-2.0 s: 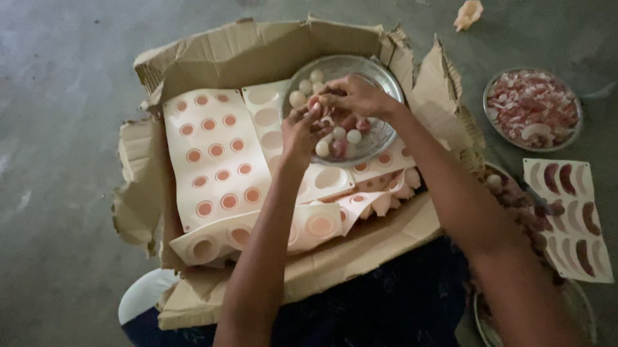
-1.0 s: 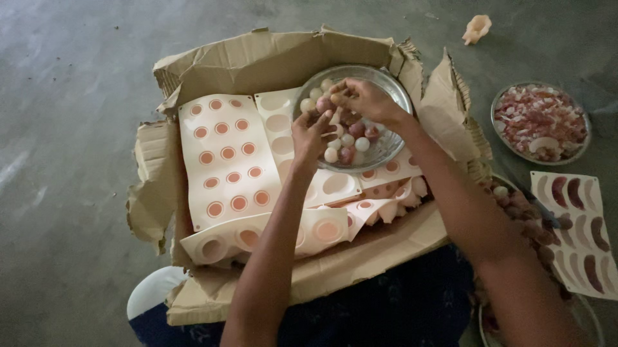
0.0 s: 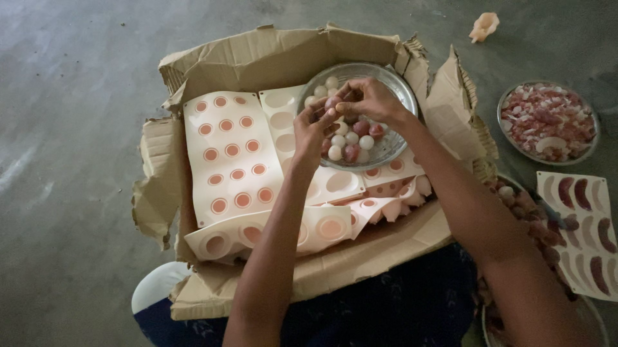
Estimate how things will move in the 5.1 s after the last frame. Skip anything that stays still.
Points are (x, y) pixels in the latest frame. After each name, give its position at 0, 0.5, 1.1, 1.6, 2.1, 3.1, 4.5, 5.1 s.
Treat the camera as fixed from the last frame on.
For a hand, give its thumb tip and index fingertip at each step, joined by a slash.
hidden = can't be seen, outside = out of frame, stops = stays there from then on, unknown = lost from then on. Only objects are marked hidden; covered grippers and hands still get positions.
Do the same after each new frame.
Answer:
mauve wax dome: (333, 104) (328, 106) (385, 84) (381, 92) (372, 103) stops
left hand: (332, 110)/(331, 101) (328, 107)/(324, 105) (321, 107)/(327, 108) (321, 105)/(326, 109) (320, 108)/(323, 106) (314, 104)/(313, 93) (315, 105)/(311, 98) (312, 104)/(327, 106)
right hand: (337, 110)/(337, 103) (331, 120)/(332, 97) (376, 87)/(381, 82) (373, 103)/(379, 94) (368, 114)/(374, 97) (430, 97)/(434, 81) (492, 280)/(513, 271) (605, 225)/(617, 211)

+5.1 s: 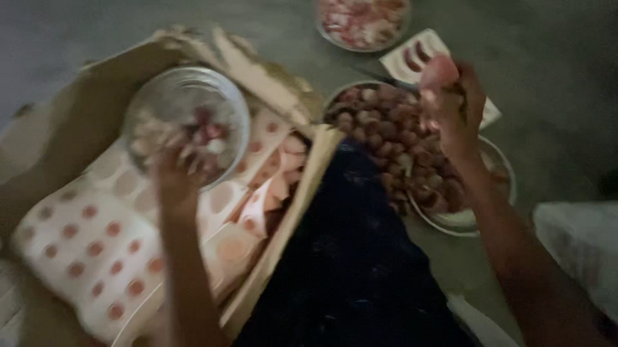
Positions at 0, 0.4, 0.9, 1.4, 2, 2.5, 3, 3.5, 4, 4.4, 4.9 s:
dark red wax dome: hidden hidden hidden hidden (204, 81) (207, 95) (202, 98) (197, 102) (192, 107) stops
dark red wax dome: hidden hidden hidden hidden hidden hidden hidden (189, 105) (218, 91) (214, 109) hidden
left hand: (160, 156)/(177, 147) (123, 166)/(139, 151) (159, 169)/(177, 143) (166, 159)/(173, 153) (94, 173)/(106, 176) (76, 174)/(86, 171) (63, 173)/(71, 171) (98, 165)/(103, 166) (137, 162)/(145, 163) (144, 160)/(151, 161) (150, 162)/(153, 162)
right hand: (434, 95)/(436, 76) (149, 179)/(142, 155) (138, 189)/(125, 170) (141, 175)/(131, 164) (199, 86)/(197, 76) (206, 100)/(202, 88) (176, 144)/(179, 131) (188, 100)/(190, 98) (225, 101)/(221, 95) (218, 107)/(214, 96) (143, 141)/(137, 134)

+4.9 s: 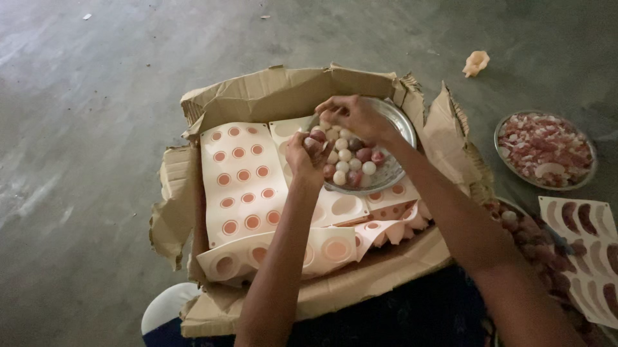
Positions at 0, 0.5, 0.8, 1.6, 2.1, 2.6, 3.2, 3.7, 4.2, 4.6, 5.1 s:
dark red wax dome: (318, 135) (320, 132) (329, 120) (370, 112) (358, 110) stops
greyish mauve wax dome: (310, 144) (312, 145) (314, 142) (322, 144) (323, 142) (319, 141) (343, 97) (382, 99) (377, 113) (371, 110) (371, 110)
left hand: (304, 134)/(306, 134) (308, 133)/(322, 121) (308, 130)/(317, 138) (312, 131)/(320, 136) (313, 130)/(322, 137) (306, 132)/(313, 133) (308, 130)/(314, 134) (309, 129)/(314, 133) (309, 129)/(312, 134) (308, 129)/(311, 134) (293, 128)/(313, 133)
right hand: (322, 118)/(319, 110) (322, 143)/(312, 128) (330, 126)/(322, 114) (373, 118)/(370, 106) (378, 119)/(366, 103) (319, 143)/(310, 125) (345, 91)/(334, 87) (373, 105)/(379, 89) (377, 121)/(376, 108) (375, 119)/(375, 93) (326, 118)/(322, 108)

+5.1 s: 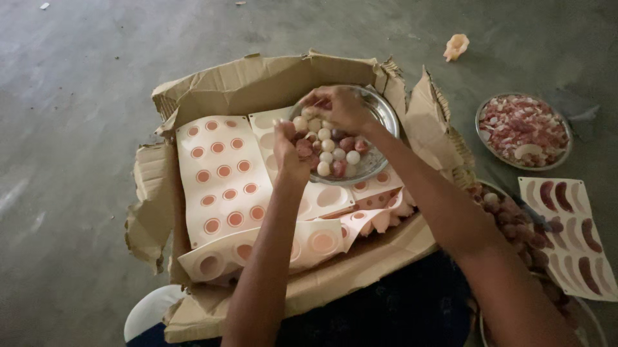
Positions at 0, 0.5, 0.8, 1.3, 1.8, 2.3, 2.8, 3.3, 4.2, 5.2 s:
pink molded wax piece: (303, 148) (301, 149) (300, 149) (301, 147) (299, 146) (300, 138) (295, 125) (367, 106) (361, 103) (319, 110)
dusky pink wax dome: (288, 129) (289, 128) (291, 123) (344, 104) (344, 113) stops
left hand: (276, 125)/(297, 128) (275, 121)/(296, 114) (274, 123)/(302, 124) (287, 125)/(294, 123) (295, 131)/(299, 128) (289, 129)/(295, 122) (284, 126)/(295, 123) (286, 124)/(295, 117) (288, 121)/(298, 115) (318, 115)/(317, 109)
right hand: (307, 113)/(303, 103) (295, 141)/(287, 121) (292, 133)/(285, 114) (339, 110)/(343, 97) (343, 118)/(345, 105) (327, 102)/(326, 94) (302, 129)/(294, 119) (361, 106)/(372, 104) (364, 104)/(364, 93) (327, 105)/(323, 101)

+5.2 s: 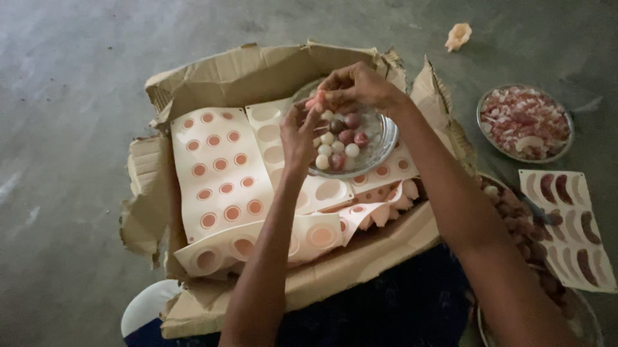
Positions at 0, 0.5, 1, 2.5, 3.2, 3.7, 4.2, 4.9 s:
small knife with blue-grey handle: (534, 207) (534, 207) (534, 207) (307, 95) (307, 105) stops
pink molded wax piece: (318, 100) (294, 104) (302, 99) (295, 111) (310, 121) (313, 122) (313, 121) (307, 120)
left hand: (317, 106)/(316, 100) (295, 117)/(296, 110) (299, 107)/(305, 99) (294, 115)/(300, 107) (298, 115)/(315, 116) (298, 116)/(313, 123) (300, 114)/(312, 120) (290, 109)/(306, 122)
right hand: (326, 95)/(322, 91) (360, 68)/(363, 58) (527, 177)/(532, 176) (323, 109)/(326, 109) (309, 128)/(322, 111) (307, 130)/(321, 126) (306, 130)/(315, 124) (304, 134)/(319, 115)

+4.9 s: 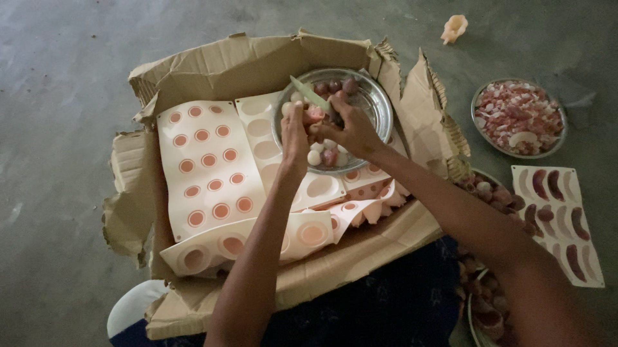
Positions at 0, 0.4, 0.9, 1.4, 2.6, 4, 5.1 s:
small knife with blue-grey handle: (318, 99) (316, 102) (329, 81) (331, 81) (319, 98) (415, 107) (508, 180)
pink molded wax piece: (314, 115) (315, 117) (317, 95) (312, 103) (313, 114) (305, 119) (320, 110)
left hand: (297, 103)/(313, 117) (297, 100)/(311, 113) (306, 98)/(308, 101) (326, 111)/(312, 87) (305, 100)/(314, 113) (296, 100)/(307, 107) (309, 104)/(316, 94)
right hand: (312, 130)/(327, 110) (312, 131)/(326, 114) (343, 93)/(341, 111) (331, 99)/(337, 104) (316, 127)/(332, 112) (444, 42)/(423, 41) (499, 188)/(512, 181)

